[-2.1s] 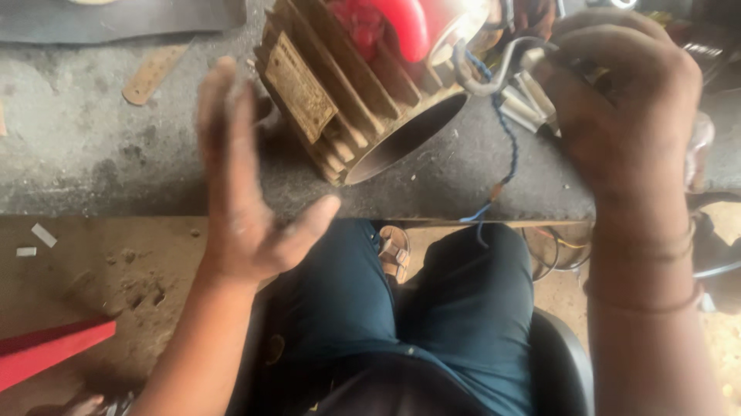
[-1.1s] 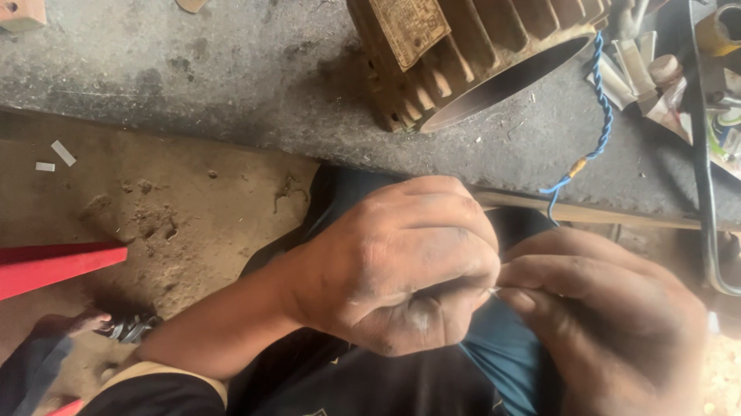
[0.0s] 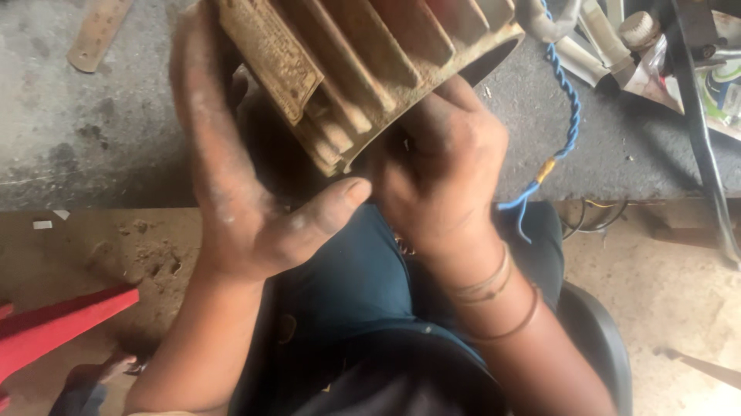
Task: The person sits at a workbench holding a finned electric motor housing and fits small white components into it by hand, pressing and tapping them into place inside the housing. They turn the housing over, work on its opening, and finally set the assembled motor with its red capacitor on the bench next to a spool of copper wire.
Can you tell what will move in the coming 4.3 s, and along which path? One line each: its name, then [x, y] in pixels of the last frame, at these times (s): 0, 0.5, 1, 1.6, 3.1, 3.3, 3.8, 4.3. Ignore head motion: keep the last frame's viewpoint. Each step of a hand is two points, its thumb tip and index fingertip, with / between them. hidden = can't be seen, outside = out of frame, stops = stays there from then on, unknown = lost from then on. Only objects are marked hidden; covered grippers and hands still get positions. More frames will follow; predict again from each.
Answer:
finned electric motor housing: [365, 64] [379, 72] [378, 70] [379, 66] [372, 61] [375, 59] [375, 64] [360, 51]
left hand: [330, 168]/[291, 120] [327, 182]/[268, 113] [331, 186]/[249, 99] [331, 194]/[222, 79] [329, 186]/[207, 41] [333, 174]/[207, 44] [331, 180]/[209, 35] [329, 184]/[216, 58]
right hand: [391, 113]/[381, 100] [377, 106]/[391, 98] [346, 120]/[368, 100] [328, 116]/[373, 89] [399, 146]/[404, 105] [398, 120]/[398, 97] [414, 101]/[412, 90] [474, 294]/[488, 263]

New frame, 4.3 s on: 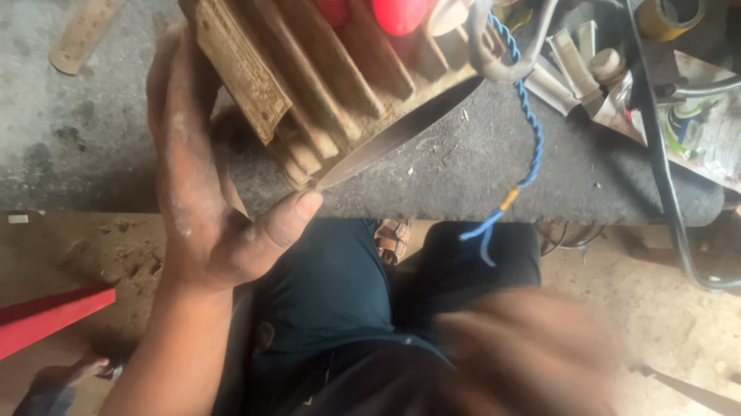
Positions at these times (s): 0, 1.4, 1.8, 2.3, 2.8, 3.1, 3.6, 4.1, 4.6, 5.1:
finned electric motor housing: [336, 75] [351, 94] [351, 94] [351, 94] [351, 94] [351, 94] [351, 94] [347, 94] [339, 100] [351, 99]
small white insulation paper strip: hidden hidden [547, 221] [586, 305] [489, 370] [470, 376] [388, 282] hidden hidden hidden
left hand: [305, 199]/[195, 74] [479, 298]/[500, 261] [519, 238]/[533, 232] [572, 317]/[603, 302] [486, 401]/[487, 376] [456, 382]/[451, 382] [359, 288]/[365, 285] [291, 177]/[175, 62] [294, 199]/[193, 33] [293, 199]/[192, 56]
right hand: [443, 312]/[457, 283] [527, 261]/[533, 233] [665, 275]/[677, 260] [604, 316]/[644, 295] [509, 373]/[552, 371] [481, 385]/[505, 350] [423, 280]/[423, 280] [378, 134]/[371, 97] [355, 112]/[365, 94] [369, 111]/[377, 96]

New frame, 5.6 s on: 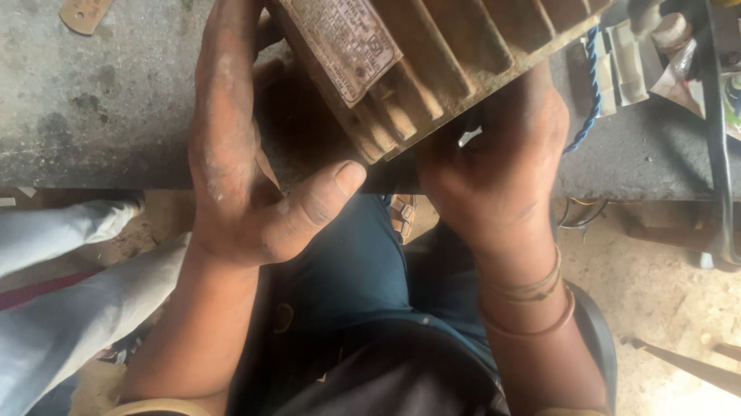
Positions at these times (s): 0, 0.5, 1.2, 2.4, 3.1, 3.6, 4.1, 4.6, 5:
finned electric motor housing: [428, 60] [429, 63] [421, 60] [433, 88] [433, 88] [433, 88] [419, 68] [418, 71] [425, 69]
small white insulation paper strip: hidden hidden hidden [453, 199] [473, 337] hidden hidden hidden hidden
left hand: [346, 176]/outside [344, 180]/[234, 25] [347, 168]/[246, 18] [377, 239]/[376, 212] [469, 334]/[456, 331] [380, 238]/[388, 244] [392, 188]/[242, 15] [381, 165]/[237, 52] [380, 163]/[238, 47]
right hand: [450, 98]/[475, 36] [423, 88]/[457, 41] [430, 68]/[464, 36] [480, 203]/[490, 205] [473, 333]/[492, 296] [455, 203]/[463, 200] [442, 82]/[428, 77] [414, 82]/[426, 62] [446, 94]/[429, 80]

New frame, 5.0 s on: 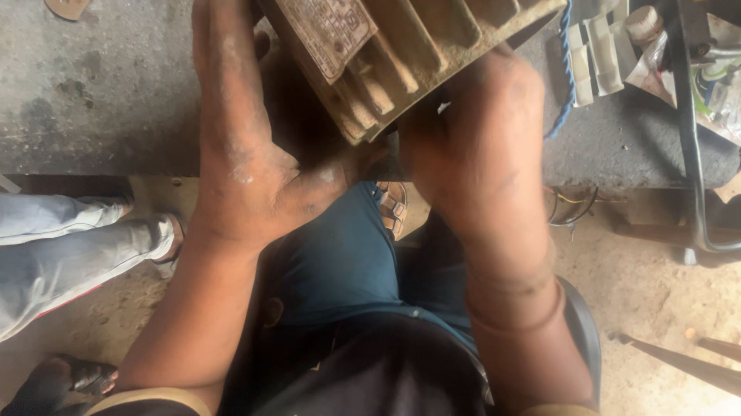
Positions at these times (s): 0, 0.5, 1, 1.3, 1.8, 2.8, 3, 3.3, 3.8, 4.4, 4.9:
finned electric motor housing: [405, 52] [397, 62] [401, 53] [407, 32] [407, 36] [407, 36] [407, 36] [407, 36] [407, 36] [401, 40] [406, 54]
small white insulation paper strip: hidden hidden hidden hidden hidden [575, 249] [561, 272] [534, 284] [457, 271] hidden hidden
left hand: [366, 151]/[223, 27] [367, 154]/[235, 26] [372, 153]/[232, 19] [378, 147]/outside [353, 134]/[205, 4] [546, 247]/[581, 240] [549, 276]/[559, 269] [512, 284]/[500, 290] [430, 271]/[437, 264] [393, 165]/outside [366, 163]/[237, 16]
right hand: [428, 81]/[412, 67] [440, 85]/[445, 89] [524, 118]/[524, 119] [638, 90]/[626, 62] [645, 64]/[645, 50] [611, 250]/[606, 230] [593, 270]/[590, 241] [558, 290]/[557, 254] [462, 282]/[470, 256] [411, 87]/[421, 52] [410, 74]/[423, 40]

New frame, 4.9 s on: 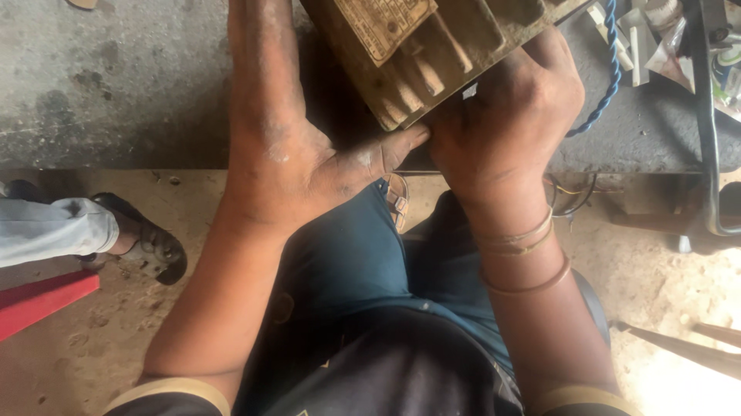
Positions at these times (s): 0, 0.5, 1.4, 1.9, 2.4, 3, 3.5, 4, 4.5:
finned electric motor housing: [434, 40] [422, 47] [436, 43] [429, 43] [426, 23] [439, 7] [437, 8] [426, 25] [427, 38]
small white insulation paper strip: hidden hidden hidden hidden hidden outside [532, 96] hidden hidden
left hand: [387, 153]/[267, 2] [386, 150]/[272, 11] [380, 158]/[267, 9] [385, 154]/[268, 7] [404, 147]/outside [418, 144]/outside [418, 144]/outside [403, 146]/outside [400, 151]/[269, 2]
right hand: [436, 61]/[450, 26] [447, 55]/[454, 43] [482, 89]/[475, 65] [494, 58]/[482, 43] [675, 54]/[677, 40] [641, 37]/[636, 15] [550, 103]/[562, 79] [483, 65]/[478, 43] [421, 51]/[459, 19]

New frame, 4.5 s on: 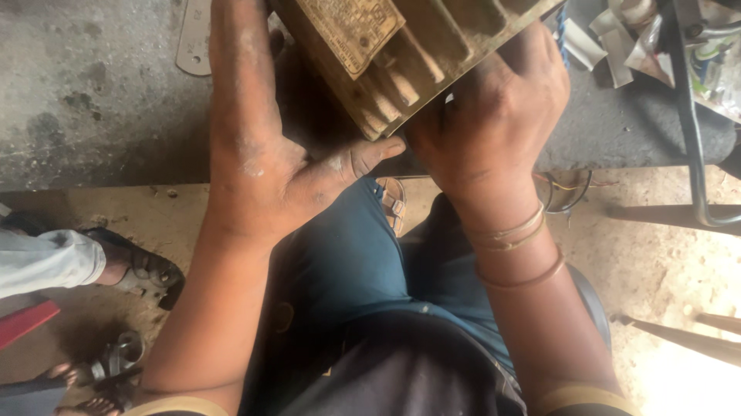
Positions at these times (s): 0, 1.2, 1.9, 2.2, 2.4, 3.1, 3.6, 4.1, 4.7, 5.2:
finned electric motor housing: [405, 46] [411, 59] [404, 69] [395, 71] [393, 69] [397, 68] [400, 55] [387, 51] [396, 55] [400, 57]
left hand: [387, 157]/[249, 19] [375, 167]/[250, 34] [382, 154]/[273, 33] [380, 149]/[287, 32] [385, 147]/[283, 30] [379, 147]/[287, 32] [378, 150]/[255, 22] [381, 141]/[256, 10] [379, 152]/[257, 25] [375, 154]/[256, 28]
right hand: [403, 59]/[438, 26] [422, 73]/[466, 25] [448, 54]/[477, 31] [462, 94]/[466, 54] [477, 89]/[476, 70] [496, 77]/[493, 74] [502, 56]/[499, 52] [486, 49]/[490, 55] [458, 67]/[471, 70] [487, 66]/[477, 57]

